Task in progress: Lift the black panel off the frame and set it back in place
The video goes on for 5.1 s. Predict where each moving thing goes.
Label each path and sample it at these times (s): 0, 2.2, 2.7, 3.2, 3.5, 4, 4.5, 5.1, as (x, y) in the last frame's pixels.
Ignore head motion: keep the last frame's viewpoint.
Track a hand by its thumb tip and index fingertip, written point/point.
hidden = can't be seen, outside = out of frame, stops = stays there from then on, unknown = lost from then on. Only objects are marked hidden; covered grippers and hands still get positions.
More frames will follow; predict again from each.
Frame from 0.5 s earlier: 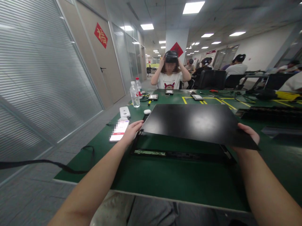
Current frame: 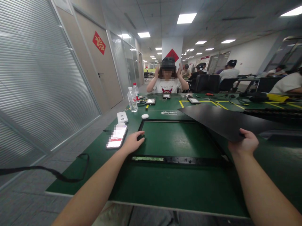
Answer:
thin black rectangular panel: (226, 120) hidden (227, 121) (191, 120) (181, 128) (178, 130) (172, 130) (171, 130)
left hand: (144, 138)/(145, 133) (144, 140)/(146, 137) (144, 137)/(145, 133) (133, 124)/(141, 124) (137, 130)/(140, 126) (136, 134)/(139, 122) (137, 129)/(137, 120) (139, 135)/(141, 122)

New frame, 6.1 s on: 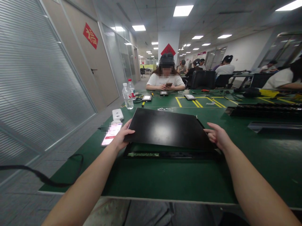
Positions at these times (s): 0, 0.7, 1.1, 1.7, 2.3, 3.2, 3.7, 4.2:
right hand: (207, 124)/(206, 124) (205, 128)/(206, 125) (205, 128)/(206, 126) (206, 127)/(207, 127) (206, 128)/(207, 127) (205, 130)/(205, 128) stops

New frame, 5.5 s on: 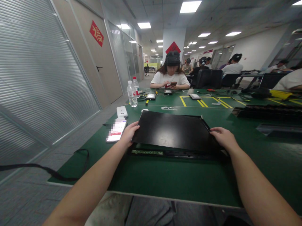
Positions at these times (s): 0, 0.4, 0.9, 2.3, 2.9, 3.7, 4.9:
left hand: (140, 126)/(142, 122) (141, 126)/(142, 120) (141, 127)/(142, 123) (141, 133)/(142, 130) (141, 133)/(142, 126) (137, 132)/(139, 130) (141, 129)/(136, 121)

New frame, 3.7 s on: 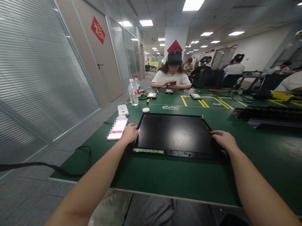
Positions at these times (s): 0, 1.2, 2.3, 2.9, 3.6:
thin black rectangular panel: (174, 132) (175, 129) (174, 129) (175, 127) (181, 123)
left hand: (138, 131)/(140, 129) (142, 128)/(136, 119) (149, 127)/(145, 125) (147, 125)/(145, 123) (143, 122)/(142, 120)
right hand: (213, 136)/(210, 134) (212, 136)/(210, 135) (212, 136)/(210, 135) (213, 134)/(211, 131) (221, 125)/(216, 123)

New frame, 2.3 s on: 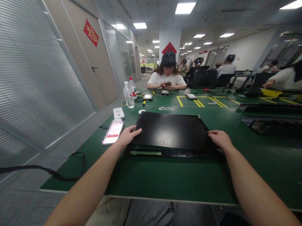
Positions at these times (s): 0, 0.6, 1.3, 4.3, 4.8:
thin black rectangular panel: (171, 130) (171, 128) (177, 124) hidden (228, 124)
left hand: (145, 129)/(142, 128) (144, 128)/(141, 125) (139, 125)/(138, 123) (141, 136)/(143, 134) (142, 136)/(144, 134)
right hand: (209, 135)/(206, 134) (209, 134)/(207, 130) (216, 124)/(211, 122) unknown

